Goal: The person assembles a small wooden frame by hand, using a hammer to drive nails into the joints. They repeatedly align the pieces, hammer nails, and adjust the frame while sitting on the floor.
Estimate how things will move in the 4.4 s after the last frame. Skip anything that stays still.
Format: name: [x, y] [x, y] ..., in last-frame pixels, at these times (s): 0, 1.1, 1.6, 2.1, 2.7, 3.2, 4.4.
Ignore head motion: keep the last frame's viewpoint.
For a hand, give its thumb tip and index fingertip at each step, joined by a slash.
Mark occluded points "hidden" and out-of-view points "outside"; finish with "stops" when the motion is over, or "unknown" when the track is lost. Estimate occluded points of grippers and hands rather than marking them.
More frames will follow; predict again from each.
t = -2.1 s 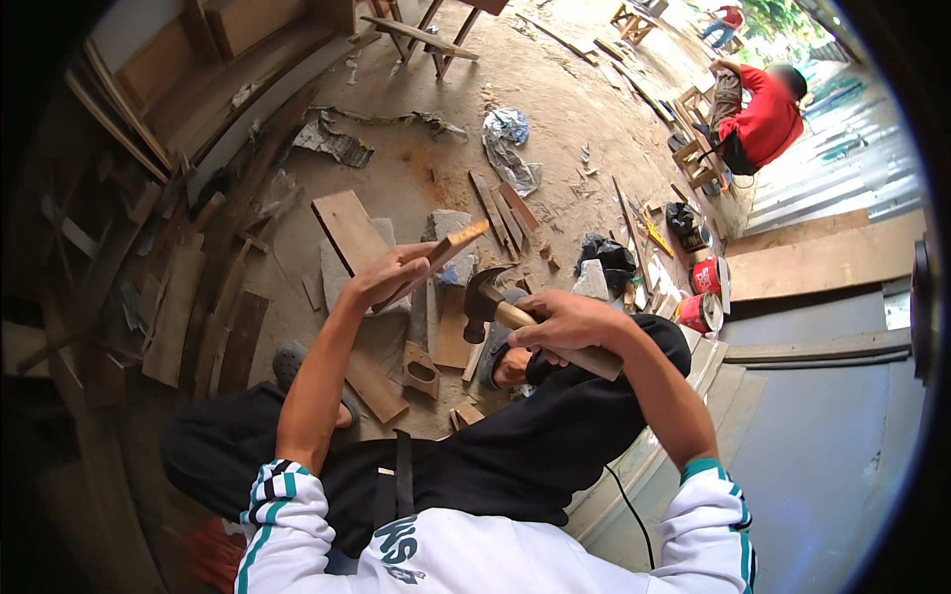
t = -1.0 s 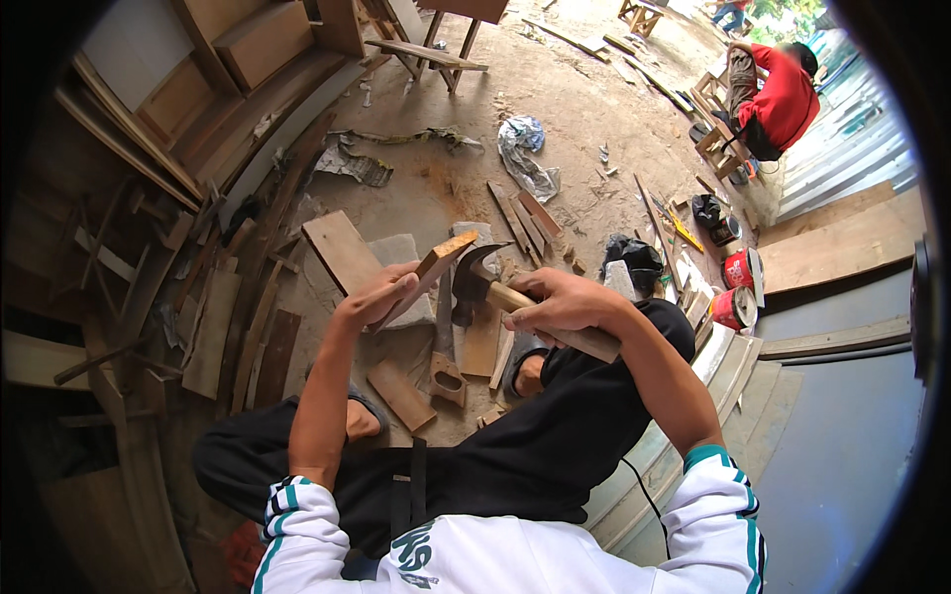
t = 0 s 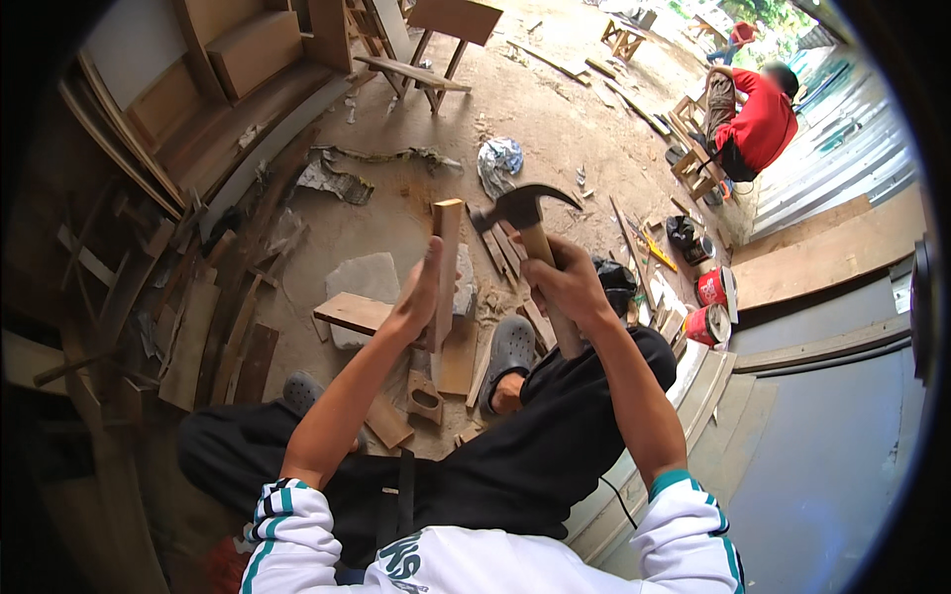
claw hammer with wooden handle: [538, 249] [569, 270] [585, 274] [591, 277] [582, 279] [560, 277] [534, 270]
L-shaped wooden frame of joined boards: [441, 282] [492, 314] [508, 308] [516, 310] [503, 309] [485, 297] [414, 296]
left hand: [424, 242]/[452, 257] [478, 263]/[503, 274] [495, 257]/[491, 298] [509, 258]/[493, 303] [502, 255]/[491, 293] [481, 245]/[473, 272] [396, 218]/[408, 244]
right hand: [522, 265]/[515, 246] [538, 261]/[536, 261] [562, 266]/[552, 253] [570, 269]/[563, 260] [557, 273]/[556, 267] [534, 275]/[536, 260] [510, 257]/[513, 262]

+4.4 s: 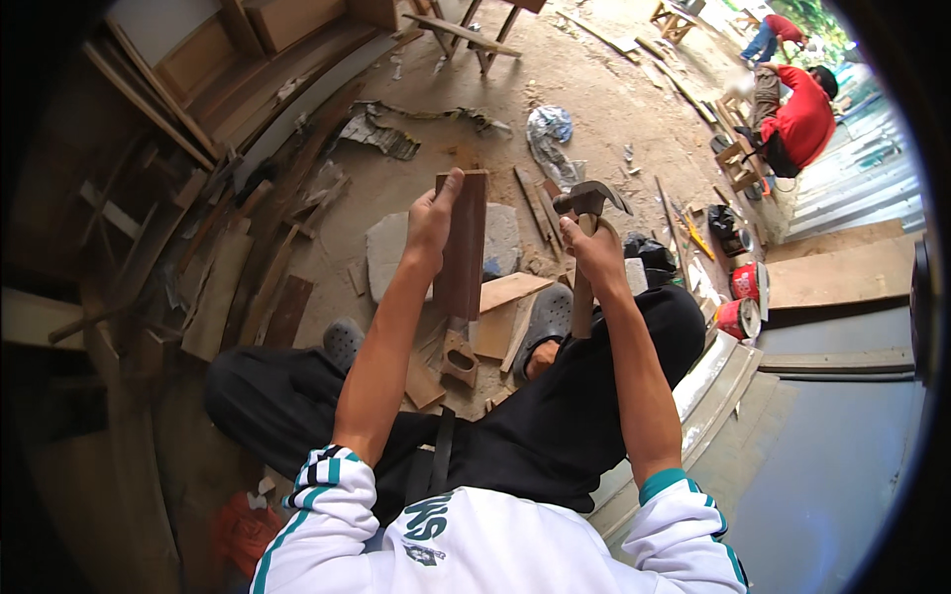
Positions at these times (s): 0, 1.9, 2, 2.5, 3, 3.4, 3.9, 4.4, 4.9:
claw hammer with wooden handle: [585, 238] [535, 224] [525, 224] [541, 227] [537, 225] [540, 248] [546, 325] [518, 340] hidden
L-shaped wooden frame of joined boards: [464, 252] [433, 251] [446, 256] [486, 253] [492, 274] [440, 265] [420, 247] [419, 256] [432, 260]
left hand: [452, 171]/[461, 199] [433, 178]/[419, 196] [442, 187]/[437, 204] [484, 200]/[470, 196] [493, 208]/[478, 209] [434, 210]/[417, 218] [427, 247]/[424, 230] [412, 267]/[420, 256] [459, 259]/[452, 232]
right hand: [563, 222]/[564, 227] [503, 217]/[521, 220] [495, 215]/[501, 218] [506, 227]/[505, 209] [505, 230]/[508, 224] [524, 255]/[536, 255] [563, 338]/[565, 329] [531, 356]/[532, 348] [504, 341]/[505, 342]

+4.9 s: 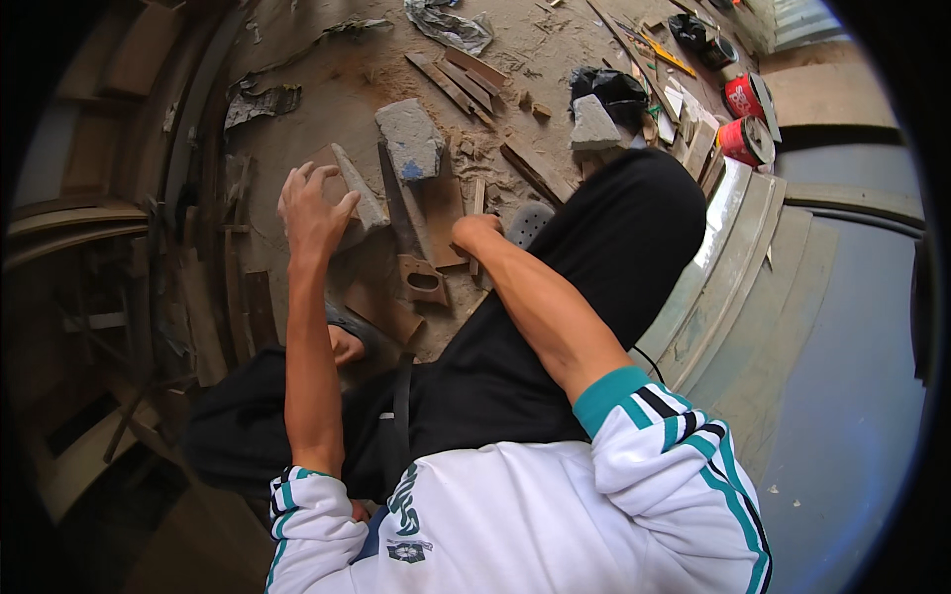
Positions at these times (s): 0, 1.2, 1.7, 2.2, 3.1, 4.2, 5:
claw hammer with wooden handle: hidden [493, 253] [488, 246] [530, 243] [531, 257] stops
left hand: [352, 196]/[332, 171] [514, 119]/[497, 107] [468, 184]/[452, 176] [450, 210]/[429, 199] [524, 161]/[508, 131] [567, 84]/[564, 61] [672, 135]/[678, 119]
right hand: [466, 244]/[470, 243] [499, 275]/[504, 271] [496, 260]/[500, 251] [559, 260]/[561, 251] [601, 175]/[605, 173] [608, 101]/[601, 96] [750, 130]/[751, 128]

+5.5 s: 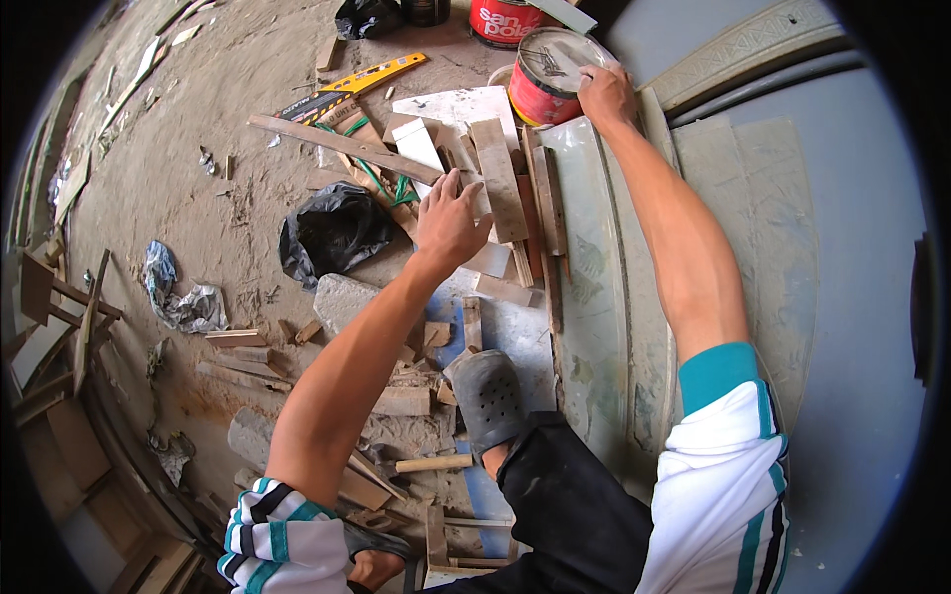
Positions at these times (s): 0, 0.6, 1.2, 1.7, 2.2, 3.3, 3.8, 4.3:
L-shaped wooden frame of joined boards: [273, 521] [273, 521] [273, 521] [273, 521] hidden [275, 527] outside outside
left hand: [489, 219]/[477, 182] [509, 226]/[497, 183] [477, 279]/[449, 240] [207, 501]/[201, 475] outside outside outside outside
right hand: [583, 76]/[580, 66] [559, 73]/[561, 69] [544, 56]/[543, 50] [139, 470]/[143, 453] outside [270, 532]/[263, 517] outside/[271, 588] [357, 522]/[355, 504]

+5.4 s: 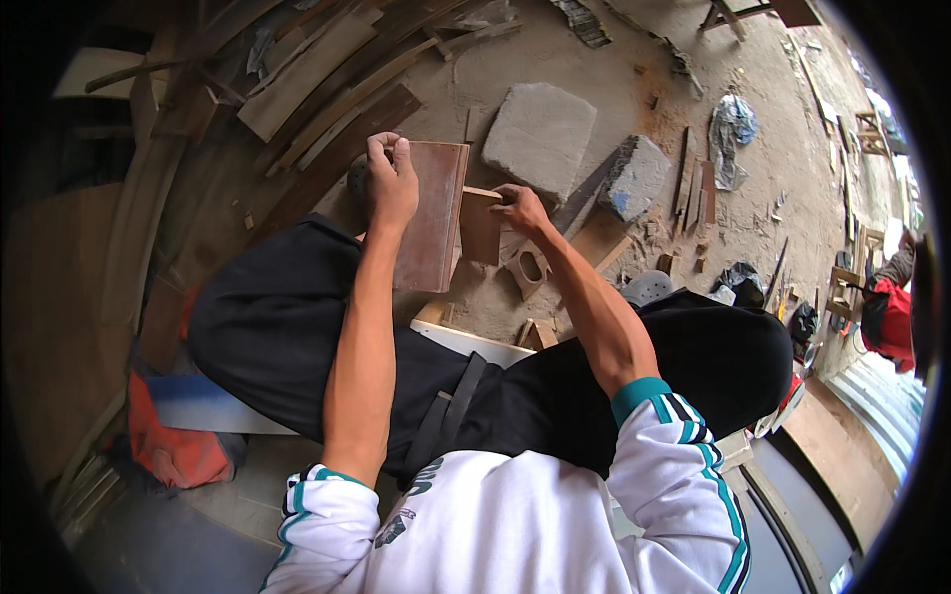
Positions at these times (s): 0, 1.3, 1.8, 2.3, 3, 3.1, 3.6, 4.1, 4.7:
L-shaped wooden frame of joined boards: [431, 217] [496, 239] [499, 238] [499, 240] [499, 236] [508, 236] [524, 242] [532, 243] [484, 199]
small brown wooden board: [480, 226] [563, 210] [565, 206] [568, 208] hidden hidden hidden hidden hidden
left hand: [404, 139]/[396, 140] [500, 172]/[492, 174] [505, 170]/[497, 173] [505, 172]/[497, 174] [492, 166]/[492, 168] [487, 169]/[489, 172] [504, 170]/[502, 174] [532, 181]/[521, 184] [540, 199]/[536, 189]
right hand: [491, 209]/[494, 195] [534, 202]/[535, 186] [539, 207]/[537, 189] [539, 208]/[537, 190] [540, 193]/[541, 188] [546, 194]/[547, 189] [560, 198]/[556, 193] [556, 204]/[554, 200] [519, 231]/[526, 222]

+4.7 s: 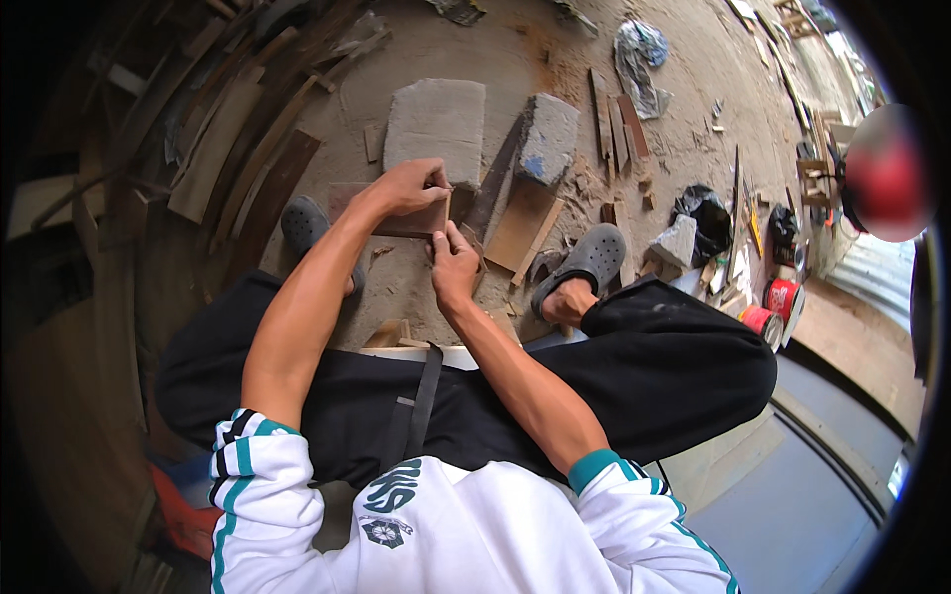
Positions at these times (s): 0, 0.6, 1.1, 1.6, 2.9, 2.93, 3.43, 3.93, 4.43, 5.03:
right hand: [437, 232]/[445, 220] [455, 200]/[452, 190] [442, 184]/[426, 190] [443, 181]/[428, 191] stops

